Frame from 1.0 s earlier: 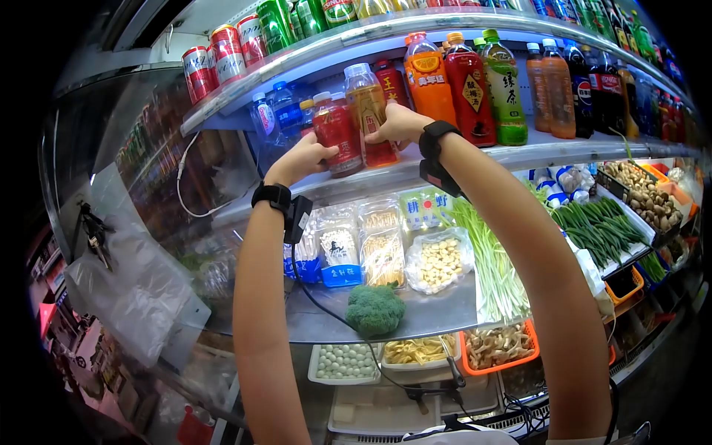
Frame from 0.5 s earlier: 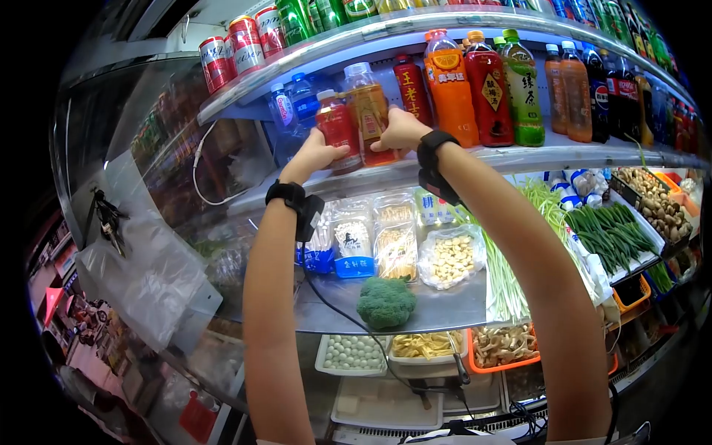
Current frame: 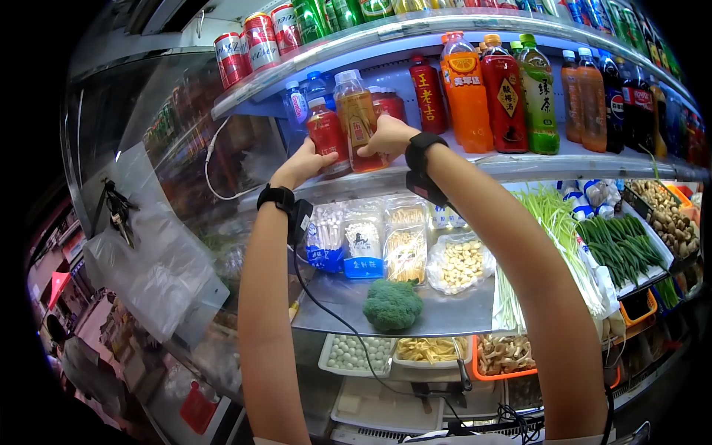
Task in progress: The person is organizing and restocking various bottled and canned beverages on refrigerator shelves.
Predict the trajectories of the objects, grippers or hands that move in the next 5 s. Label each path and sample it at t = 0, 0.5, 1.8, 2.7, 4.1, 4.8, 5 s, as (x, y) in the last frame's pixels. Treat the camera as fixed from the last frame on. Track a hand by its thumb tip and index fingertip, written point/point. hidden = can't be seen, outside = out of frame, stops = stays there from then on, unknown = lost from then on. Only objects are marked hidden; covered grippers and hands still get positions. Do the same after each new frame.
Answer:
tall red Wanglaoji herbal tea bottle: (428, 96) (428, 96) (411, 95) (432, 98) stops
left hand: (338, 153)/(330, 135) (420, 78)/(399, 69) (423, 101)/(404, 101) (450, 103)/(410, 89) (385, 70)/(347, 58) (343, 154)/(317, 147) (343, 157)/(318, 150)
right hand: (357, 152)/(378, 126) (524, 110)/(520, 87) (650, 176)/(647, 154) (513, 127)/(510, 125) (511, 126)/(507, 125) (350, 149)/(376, 123) (348, 150)/(379, 123)

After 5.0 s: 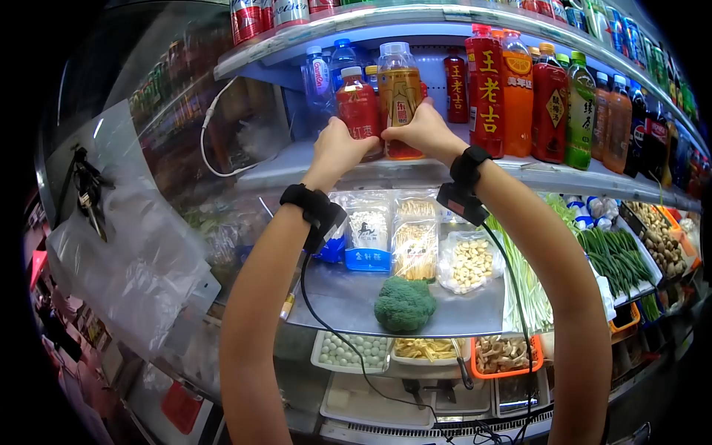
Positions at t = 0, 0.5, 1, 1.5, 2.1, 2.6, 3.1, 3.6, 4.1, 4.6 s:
small red jujube drink bottle with white cap: (358, 111) (402, 108) (404, 106) (407, 106) stops
amber energy drink bottle with clear cap: (400, 100) (443, 100) stops
small cola bottle with yellow cap: (374, 89) (374, 89) (374, 89) (374, 89) (374, 89) (379, 110) (372, 111) (379, 114) (378, 112) (378, 107)
left hand: (378, 139)/(344, 127) (418, 136)/(387, 124) (420, 135)/(389, 120) (420, 141)/(393, 124) (412, 145)/(393, 128) (390, 76)/(361, 69) (382, 70)/(362, 67) (391, 75)/(372, 64) (385, 74)/(372, 62) (362, 60)/(357, 54)
right hand: (386, 132)/(419, 107) (425, 128)/(459, 109) (426, 134)/(469, 112) (444, 137)/(464, 128) (444, 138)/(469, 128) (491, 187)/(511, 181) (511, 196)/(522, 180) (497, 197)/(507, 183) (504, 203)/(512, 192) (501, 229)/(513, 220)

